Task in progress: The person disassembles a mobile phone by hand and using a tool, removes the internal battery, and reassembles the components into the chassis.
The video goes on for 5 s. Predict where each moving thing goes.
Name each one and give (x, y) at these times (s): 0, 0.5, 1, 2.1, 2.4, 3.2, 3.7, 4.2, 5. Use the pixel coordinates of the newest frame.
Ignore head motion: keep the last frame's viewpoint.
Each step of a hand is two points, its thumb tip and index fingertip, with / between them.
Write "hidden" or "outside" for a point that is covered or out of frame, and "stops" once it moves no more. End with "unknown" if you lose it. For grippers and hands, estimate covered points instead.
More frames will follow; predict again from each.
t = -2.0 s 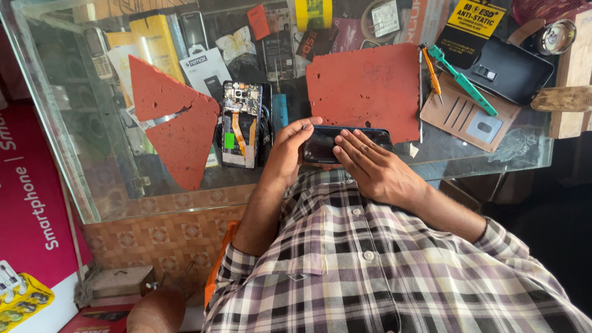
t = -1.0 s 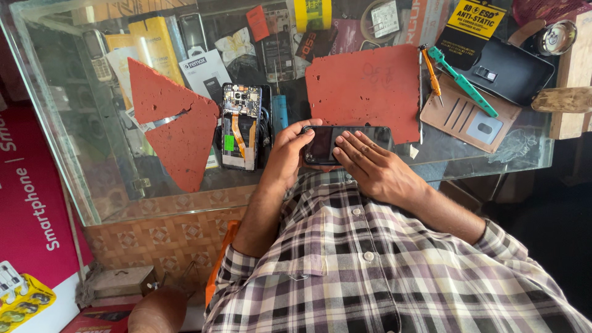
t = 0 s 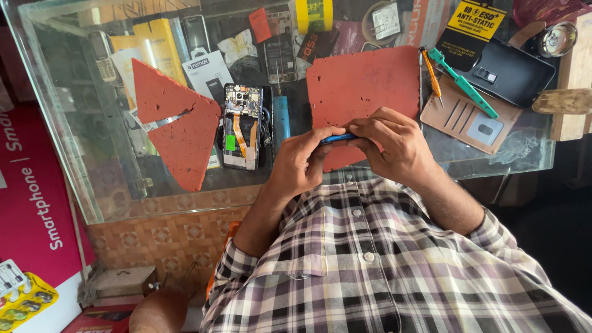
blue smartphone with black screen: (350, 138) (348, 135) (349, 144) (356, 128) (359, 135) (363, 130) (355, 120) (357, 120) (361, 112)
left hand: (331, 144)/(340, 127) (335, 146)/(334, 127) (338, 151)/(339, 141) (325, 140)/(321, 133) (359, 147)/(357, 120) (360, 147)/(359, 120) (316, 124)/(314, 112) (344, 124)/(345, 115) (352, 119)/(368, 102)
right hand: (355, 140)/(352, 127) (367, 135)/(367, 127) (361, 145)/(365, 142) (384, 131)/(384, 112) (369, 142)/(364, 126) (383, 133)/(383, 121) (370, 126)/(377, 110) (372, 125)/(370, 113) (388, 117)/(388, 105)

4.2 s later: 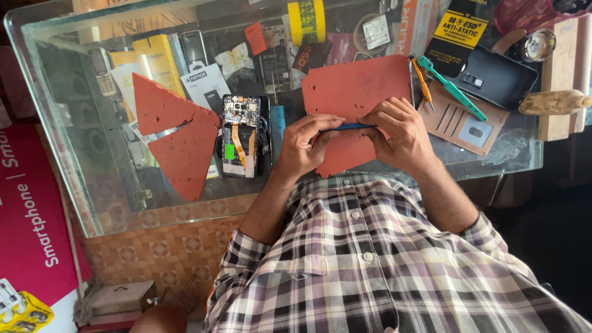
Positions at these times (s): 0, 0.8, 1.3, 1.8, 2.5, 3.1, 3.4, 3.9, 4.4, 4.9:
blue smartphone with black screen: (350, 128) (355, 120) (356, 122) (354, 119) (354, 119) (349, 118) (350, 117) (342, 113) (342, 123) (342, 121)
small SIM tray: (473, 80) (473, 80) (473, 80) (473, 80) hidden hidden hidden (495, 94) (481, 92) (443, 96)
left hand: (338, 131)/(339, 123) (346, 127)/(360, 110) (369, 126)/(373, 113) (366, 123)/(371, 109) (367, 123)/(371, 109) (366, 122)/(368, 106) (367, 116)/(368, 107) (362, 109)/(360, 90) (365, 128)/(360, 97) (367, 119)/(359, 93)
right hand: (364, 132)/(362, 121) (380, 125)/(379, 113) (393, 126)/(401, 116) (387, 126)/(393, 118) (480, 85)/(486, 74) (478, 88)/(486, 86) (482, 86)/(486, 77) (484, 89)/(482, 84) (480, 85)/(477, 84) (480, 88)/(476, 79)

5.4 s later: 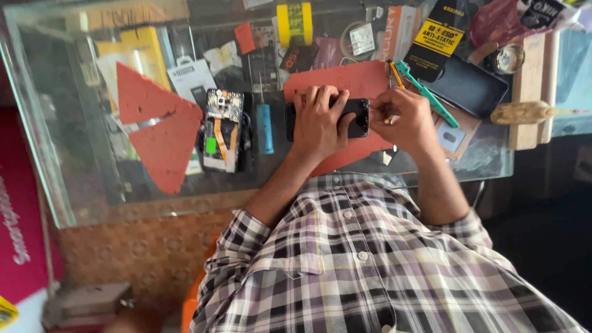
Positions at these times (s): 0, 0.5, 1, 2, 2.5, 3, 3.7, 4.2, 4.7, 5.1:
small SIM tray: (398, 98) (360, 102) (359, 100) (372, 98) (369, 102) (376, 109) (377, 121) (378, 132) (383, 140) (387, 143)
left hand: (351, 114)/(346, 92) (353, 108)/(347, 90) (357, 109)/(354, 106) (345, 101)/(346, 94) (349, 113)/(353, 99) (361, 119)/(359, 103) (366, 137)/(360, 116) (367, 141)/(358, 128) (373, 149)/(365, 136) (372, 151)/(370, 141)
right hand: (372, 115)/(377, 104) (363, 107)/(365, 97) (366, 104)/(364, 97) (380, 93)/(380, 91) (383, 103)/(382, 88) (395, 109)/(400, 105) (402, 120)/(406, 116) (403, 136)/(401, 131) (402, 144)/(405, 131) (404, 142)/(405, 127)

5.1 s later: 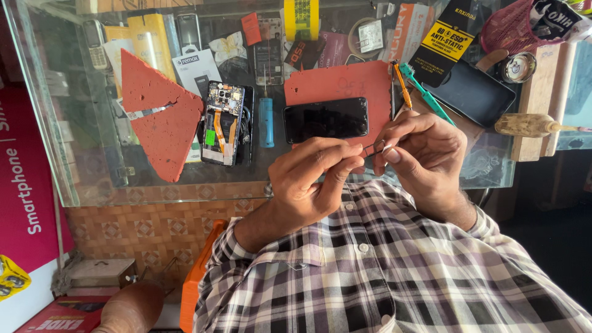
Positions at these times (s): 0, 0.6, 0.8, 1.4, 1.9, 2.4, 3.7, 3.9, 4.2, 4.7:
blue smartphone with black screen: (326, 120) (326, 120) (326, 120) (327, 120) (329, 130) (330, 134) (330, 133) (330, 129) (326, 115) (322, 113)
small SIM tray: (373, 150) (380, 152) (380, 150) (410, 89) (380, 105) (356, 124) hidden hidden hidden hidden
green-handled tool: (431, 100) (431, 100) (431, 100) (431, 100) (431, 100) (431, 100) (431, 100) (431, 100) (422, 92) (400, 96)
orange precision screwdriver: (404, 89) (404, 89) (404, 89) (404, 89) (404, 89) (404, 89) (404, 89) (404, 89) (404, 89) (391, 80)
left hand: (358, 157)/(357, 146) (374, 174)/(370, 156) (373, 171)/(371, 153) (356, 128)/(343, 94) (355, 129)/(344, 119) (357, 133)/(346, 134) (350, 128)/(344, 128) (351, 126)/(344, 125) (331, 97)/(320, 102) (318, 89)/(309, 97)
right hand: (389, 150)/(392, 135) (385, 150)/(384, 146) (382, 147)/(382, 149) (403, 91)/(401, 91) (385, 107)/(396, 91) (363, 127)/(367, 114) (365, 132)/(353, 120) (370, 132)/(368, 106) (427, 103)/(433, 100) (391, 99)/(408, 86)

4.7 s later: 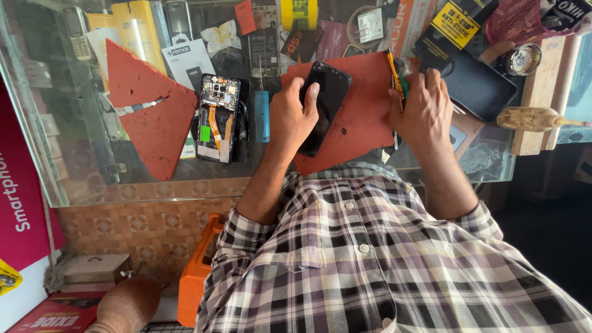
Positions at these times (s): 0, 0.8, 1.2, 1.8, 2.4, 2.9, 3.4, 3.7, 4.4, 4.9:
blue smartphone with black screen: (321, 108) (320, 107) (320, 106) (320, 107) (321, 108) (319, 107) (307, 98) (293, 101) (350, 93) (352, 88)
brown wallet phone case: (459, 105) (446, 102) (425, 112) (458, 125) (514, 122) (441, 92) (436, 103) (335, 97) (335, 103) (336, 103)
orange precision screwdriver: (395, 75) (423, 45) stops
black and yellow anti-static package: (452, 28) (449, 22) (449, 25) (436, 16) stops
left hand: (317, 83)/(307, 91) (316, 81)/(307, 90) (315, 81)/(307, 86) (316, 82)/(307, 87) (318, 83)/(307, 91) (313, 82)/(301, 79) (298, 67)/(302, 63) (273, 78)/(281, 76) (316, 75)/(318, 55) (338, 80)/(320, 49)
right hand: (392, 93)/(410, 79) (443, 89)/(488, 46) (458, 89)/(476, 86) (507, 105)/(521, 104) (562, 127)/(571, 124) (477, 84)/(482, 77) (485, 107)/(507, 108) (369, 74)/(381, 69) (343, 135)/(373, 83) (341, 121)/(364, 92)

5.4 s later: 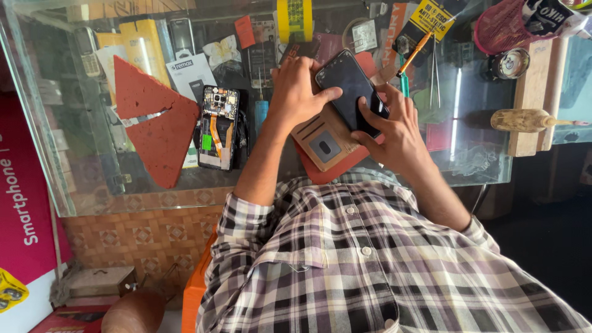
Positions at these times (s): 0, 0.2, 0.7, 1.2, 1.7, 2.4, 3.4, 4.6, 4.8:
brown wallet phone case: (338, 113) (337, 111) (336, 108) (326, 120) (303, 106) (271, 58) (266, 77) (265, 85) (265, 85)
green-handled tool: (404, 93) (404, 93) (404, 93) (404, 93) (404, 93) (432, 93) (440, 110) stops
orange precision screwdriver: (415, 53) (415, 53) (415, 53) (415, 53) (415, 53) (453, 53) (453, 63) stops
left hand: (339, 94)/(317, 69) (328, 98)/(308, 70) (314, 101)/(311, 71) (315, 101)/(311, 88) (313, 91)/(278, 65) (297, 55)/(250, 8) (286, 72)/(257, 47) (235, 130)/(193, 106) (237, 128)/(194, 103)
right hand: (353, 136)/(362, 100) (366, 135)/(386, 96) (366, 115)/(379, 91) (350, 121)/(351, 110) (336, 138)/(336, 123) (418, 94)/(423, 82) (384, 103)/(396, 118) (374, 108)/(395, 110) (376, 107)/(396, 111)

